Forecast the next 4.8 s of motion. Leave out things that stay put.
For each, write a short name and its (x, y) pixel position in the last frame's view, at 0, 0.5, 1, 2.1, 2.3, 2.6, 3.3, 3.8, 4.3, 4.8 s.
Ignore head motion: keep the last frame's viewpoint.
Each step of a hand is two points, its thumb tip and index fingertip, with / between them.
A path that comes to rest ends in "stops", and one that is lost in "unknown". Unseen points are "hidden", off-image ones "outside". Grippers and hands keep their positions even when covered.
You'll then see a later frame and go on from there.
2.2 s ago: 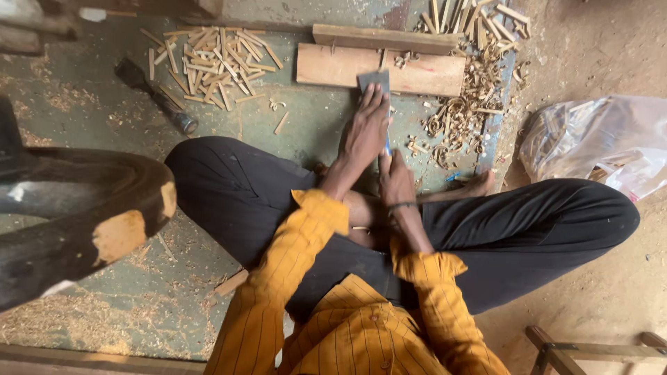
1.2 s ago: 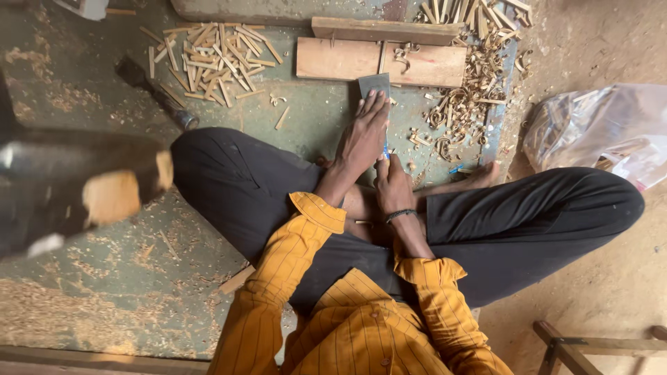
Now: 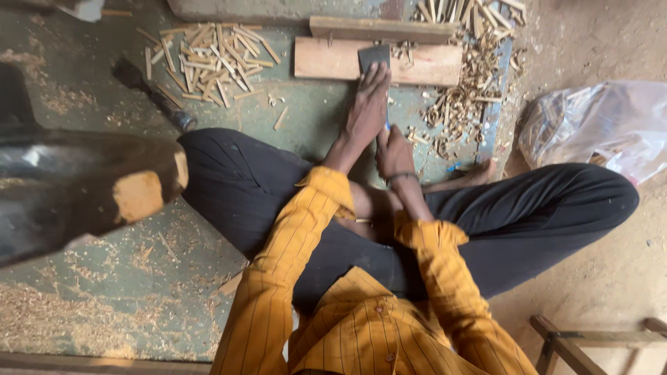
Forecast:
wide metal chisel with blue collar and wooden handle: (381, 100) (435, 129) (436, 116) (385, 100) (383, 94) (381, 124) (377, 103) (384, 122) (379, 91) (444, 127)
left hand: (384, 92)/(389, 71) (378, 62)/(371, 50) (378, 57)/(372, 50) (388, 97)/(382, 72) (384, 94)/(382, 69) (380, 120)/(378, 96) (379, 106)/(376, 78) (387, 121)/(384, 94) (381, 91)/(381, 64) (387, 60)/(381, 42)
right hand: (380, 131)/(383, 146) (434, 161)/(419, 175) (435, 154)/(416, 167) (386, 129)/(381, 138) (383, 121)/(378, 132) (384, 150)/(379, 159) (381, 131)/(373, 149) (386, 145)/(386, 164) (382, 117)/(379, 138) (433, 160)/(419, 179)

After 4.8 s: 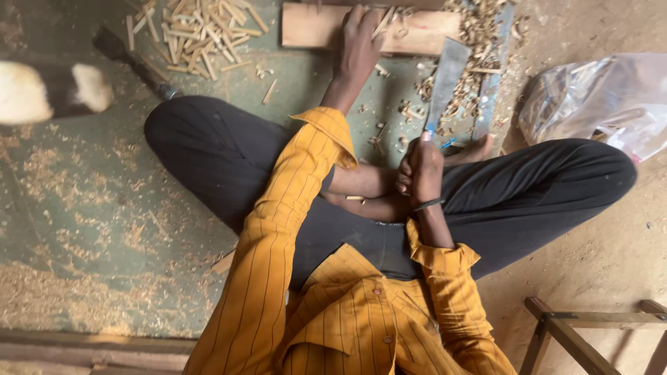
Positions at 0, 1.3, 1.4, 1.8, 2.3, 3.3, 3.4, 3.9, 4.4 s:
wide metal chisel with blue collar and wooden handle: (439, 100) (498, 89) (497, 89) (476, 86) (451, 79) (377, 101) (377, 97) (388, 69) (442, 95)
small thin wooden stick: (384, 21) hidden hidden (368, 20) (376, 17) (379, 26) (379, 26) (386, 30) (393, 33)
left hand: (381, 29)/(374, 8) (395, 28)/(395, 19) (416, 41)/(418, 36) (368, 28)/(366, 19) (382, 33)/(378, 17) (382, 92)/(385, 78) (381, 88)/(385, 77) (381, 64)/(384, 39) (388, 42)/(383, 38)
right hand: (428, 135)/(413, 155) (452, 119)/(452, 129) (451, 120)/(451, 129) (437, 117)/(439, 126) (423, 129)/(434, 110) (382, 134)/(385, 117) (381, 130)/(384, 114) (395, 104)/(385, 117) (409, 141)/(415, 144)

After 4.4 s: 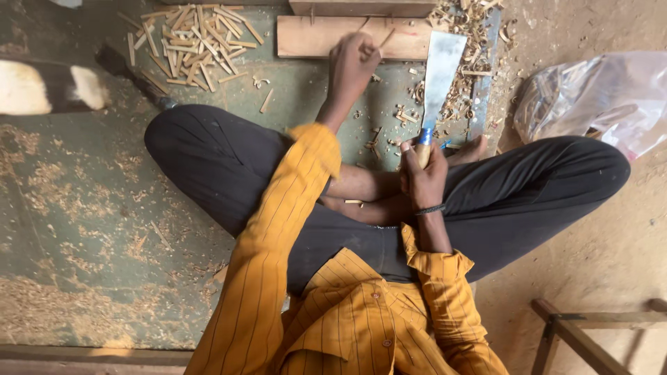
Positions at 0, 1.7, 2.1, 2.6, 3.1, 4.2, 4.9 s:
wide metal chisel with blue collar and wooden handle: (435, 98) (544, 92) (549, 73) (555, 69) (450, 94) (371, 107) (369, 73)
small thin wooden stick: hidden hidden (336, 31) (358, 31) (367, 31) stops
right hand: (405, 144)/(410, 147) (509, 122)/(501, 129) (513, 110)/(505, 121) (517, 110)/(509, 109) (433, 141)/(429, 136) (374, 141)/(383, 115) (375, 113)/(380, 93)

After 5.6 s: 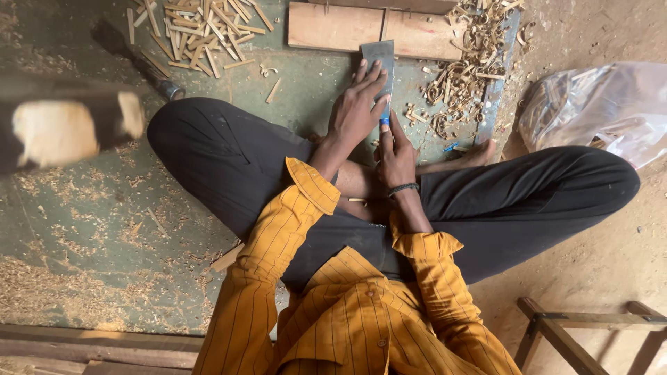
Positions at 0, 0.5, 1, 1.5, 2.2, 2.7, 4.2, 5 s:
wide metal chisel with blue collar and wooden handle: (382, 97) (389, 68) (436, 103) (477, 82) (461, 85) (386, 98) (403, 104) (429, 102)
small thin wooden stick: (382, 24) (385, 27) (389, 30) (421, 143) (394, 22) (394, 34) (394, 34) (398, 24)
left hand: (384, 99)/(383, 74) (388, 71)/(390, 43) (389, 37)/(385, 25) (407, 143)/(416, 129) (375, 26)/(372, 20) (378, 89)/(372, 63) (392, 92)/(395, 70) (398, 24)/(386, 12)
right hand: (384, 126)/(389, 110) (394, 103)/(389, 91) (409, 143)/(410, 142) (430, 120)/(448, 116) (428, 121)/(432, 121) (392, 130)/(391, 125) (403, 133)/(392, 148) (424, 137)/(406, 149)

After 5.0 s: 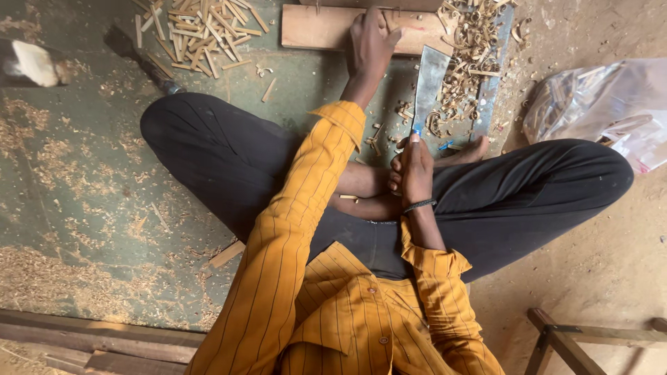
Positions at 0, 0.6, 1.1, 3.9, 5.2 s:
wide metal chisel with blue collar and wooden handle: (424, 101) (409, 106) (371, 79) (533, 94) (536, 80)
small thin wooden stick: (386, 22) (367, 17) (371, 16) hidden hidden
left hand: (394, 25)/(381, 13) (376, 20)/(367, 16) (376, 80)/(372, 58) outside (384, 36)/(377, 25)
right hand: (419, 136)/(402, 148) (404, 136)/(393, 145) (372, 109)/(374, 101) (499, 131)/(490, 128) (495, 120)/(492, 117)

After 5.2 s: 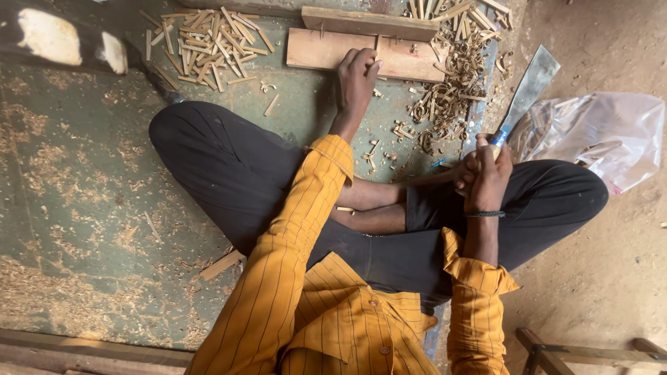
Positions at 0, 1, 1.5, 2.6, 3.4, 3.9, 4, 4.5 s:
wide metal chisel with blue collar and wooden handle: (518, 106) (376, 120) (376, 107) (425, 125) (417, 123) (417, 123) (417, 123) (392, 125)
small thin wooden stick: (377, 47) (379, 54) (379, 54) (370, 60) (373, 49) (371, 54) (364, 51) (371, 53)
left hand: (380, 62)/(374, 52) (385, 120)/(381, 99) (376, 105)/(380, 83) (360, 48)/(366, 40) (374, 51)/(373, 47) (362, 54)/(363, 50) (361, 58)/(358, 54) (364, 55)/(362, 49)
right hand: (482, 141)/(480, 138) (376, 156)/(385, 128) (372, 142)/(380, 116) (403, 160)/(400, 154) (398, 158)/(393, 152) (399, 158)/(394, 152) (399, 158)/(394, 152) (382, 161)/(404, 133)

